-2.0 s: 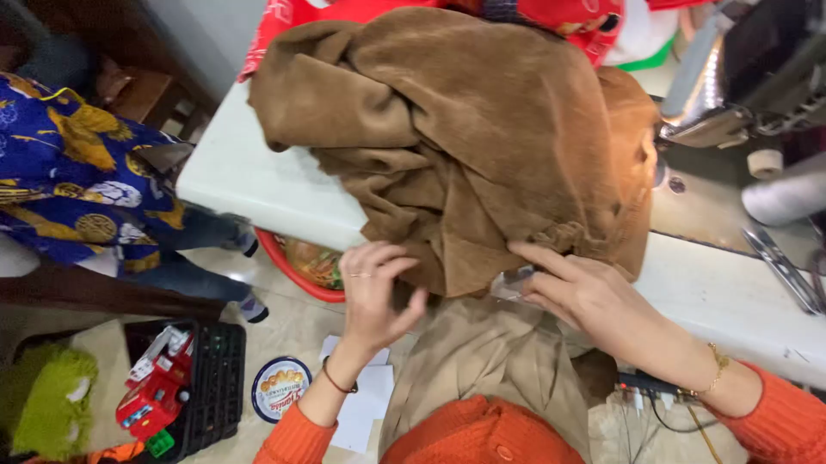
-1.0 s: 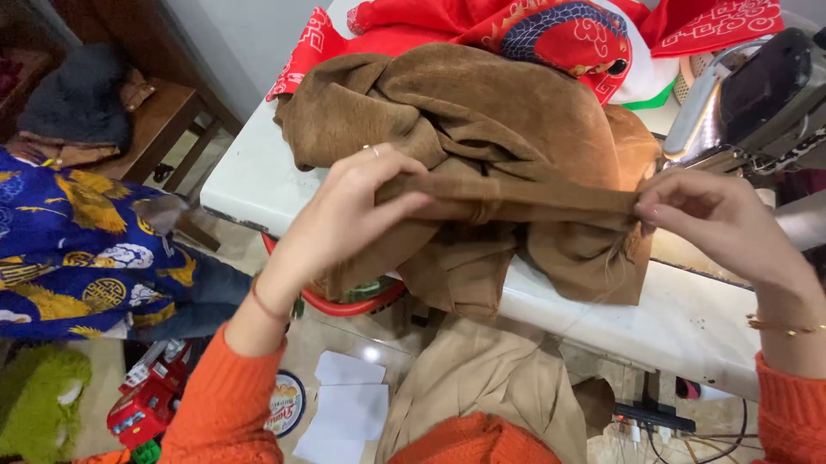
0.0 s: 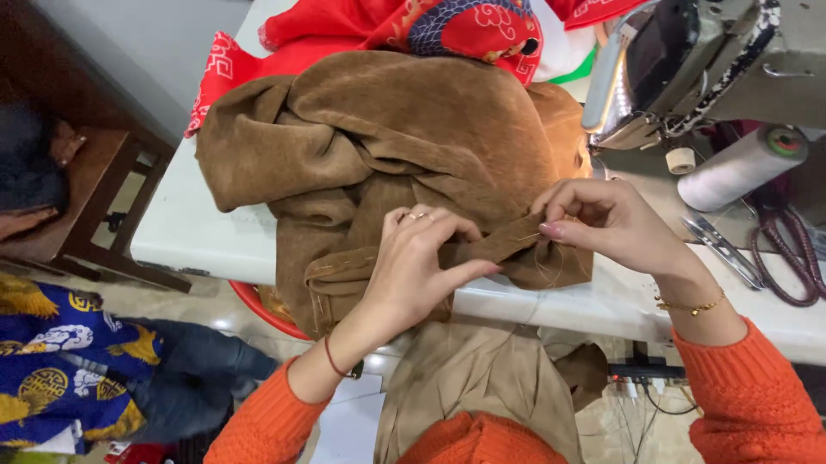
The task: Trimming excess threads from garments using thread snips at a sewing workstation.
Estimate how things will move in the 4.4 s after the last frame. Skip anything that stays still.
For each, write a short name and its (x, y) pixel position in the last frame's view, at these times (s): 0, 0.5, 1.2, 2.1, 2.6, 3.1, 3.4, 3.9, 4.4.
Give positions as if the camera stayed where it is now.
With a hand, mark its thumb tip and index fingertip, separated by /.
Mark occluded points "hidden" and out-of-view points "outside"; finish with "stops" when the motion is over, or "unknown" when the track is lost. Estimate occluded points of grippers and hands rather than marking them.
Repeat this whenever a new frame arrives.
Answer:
left hand: (495, 269)/(475, 244) (430, 231)/(460, 228) (465, 236)/(471, 234) (451, 257)/(456, 240) (455, 253)/(458, 250) (465, 260)/(455, 257) (447, 251)/(446, 250) (461, 249)/(462, 238) (458, 248)/(460, 242)
right hand: (546, 230)/(551, 232) (526, 240)/(528, 241) (516, 238)/(522, 235) (528, 251)/(511, 247) (509, 253)/(507, 244) (491, 259)/(509, 258) (486, 257)/(502, 257) (487, 250)/(488, 250) (490, 260)/(492, 247)

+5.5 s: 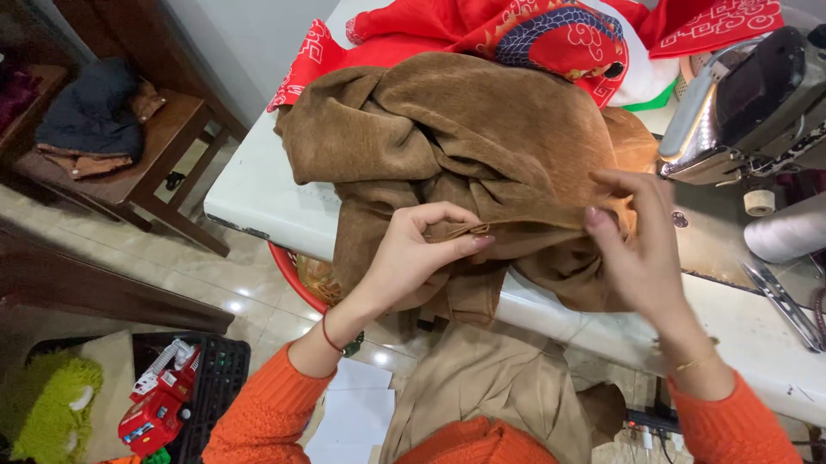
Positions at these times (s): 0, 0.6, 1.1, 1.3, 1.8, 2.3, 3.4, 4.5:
brown velvety garment: (458, 174) (463, 172) (462, 174) (462, 173) (461, 173) (463, 172) (470, 180) (474, 178)
left hand: (486, 243)/(482, 231) (509, 261)/(505, 226) (504, 261)/(507, 231) (509, 262)/(516, 242) (501, 251)/(505, 241) (503, 252)/(499, 249) (436, 233)/(450, 208) (509, 238)/(514, 245)
right hand: (593, 211)/(597, 176) (521, 250)/(525, 243) (522, 257)/(518, 250) (524, 261)/(521, 251) (538, 253)/(527, 252) (563, 254)/(542, 225) (564, 252)/(555, 245) (536, 251)/(549, 234)

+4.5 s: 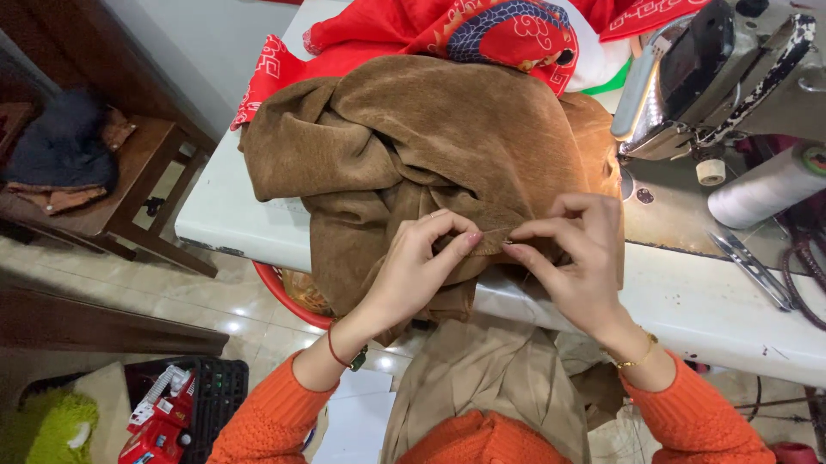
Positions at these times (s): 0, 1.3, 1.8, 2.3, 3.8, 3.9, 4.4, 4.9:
left hand: (476, 234)/(482, 240) (465, 252)/(472, 254) (455, 252)/(465, 247) (461, 250)/(467, 244) (412, 281)/(427, 278) (413, 296)/(427, 289) (417, 280)/(412, 249) (419, 285)/(429, 268)
right hand: (505, 244)/(515, 226) (533, 255)/(532, 256) (530, 243)/(537, 245) (525, 245)/(534, 245) (521, 275)/(521, 277) (525, 270)/(522, 268) (544, 213)/(547, 218) (544, 219)/(545, 218)

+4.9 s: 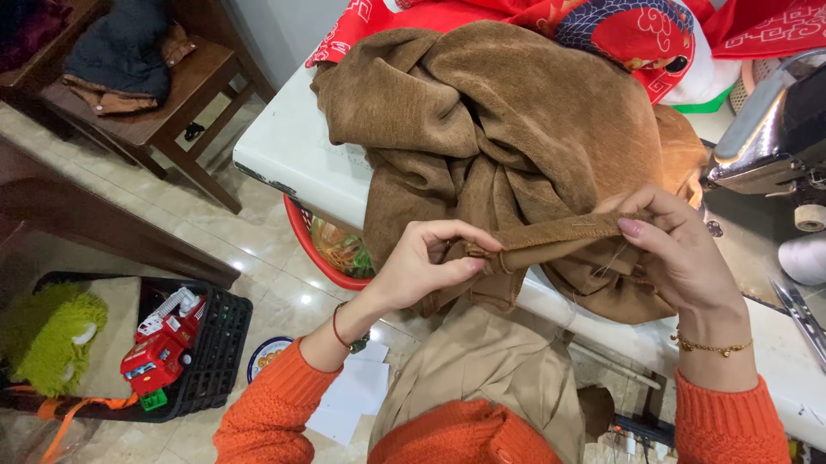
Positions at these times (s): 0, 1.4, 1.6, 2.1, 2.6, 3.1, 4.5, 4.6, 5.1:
brown velvety garment: (508, 164) (528, 155) (522, 156) (521, 157) (521, 154) stops
left hand: (483, 261)/(496, 247) (512, 267)/(533, 264) (498, 255)/(516, 247) (503, 263)/(510, 254) (512, 257)/(517, 249) (527, 261)/(530, 259) (527, 272)/(530, 265) (526, 273)/(529, 264) (517, 244)/(525, 258)
right hand: (622, 225)/(622, 224) (571, 257)/(591, 267) (586, 254)/(601, 261) (581, 251)/(594, 256) (574, 256)/(587, 263) (566, 265)/(563, 260) (601, 262)/(590, 262) stops

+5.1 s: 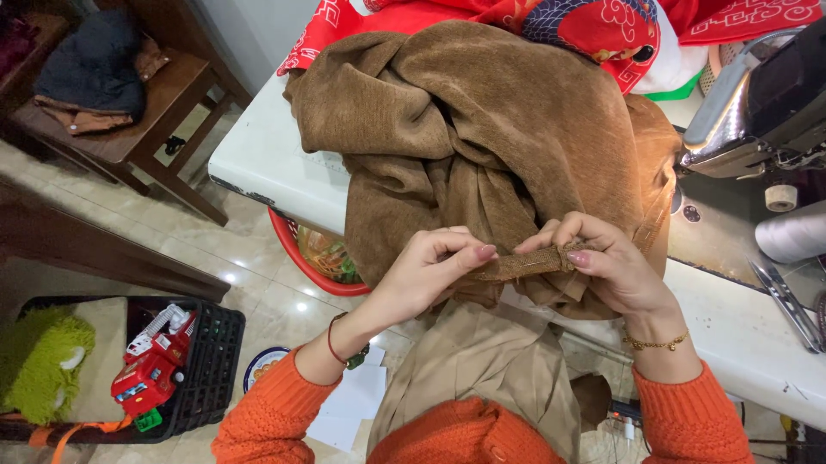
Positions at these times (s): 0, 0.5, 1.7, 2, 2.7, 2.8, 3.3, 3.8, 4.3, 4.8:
left hand: (489, 247)/(499, 260) (495, 271)/(500, 262) (506, 273)/(513, 265) (464, 280)/(470, 275) (506, 267)/(505, 262) (503, 267)/(501, 263) (510, 283)/(517, 276) (506, 274)/(511, 265) (525, 270)/(523, 256) (547, 246)/(544, 243)
right hand: (571, 258)/(562, 254) (565, 260)/(558, 257) (549, 267)/(549, 263) (569, 255)/(569, 255) (571, 258)/(581, 261) (564, 261)/(576, 269) (541, 284)/(550, 283) (556, 266)/(562, 267) (551, 264)/(549, 264) (558, 251)/(556, 234)

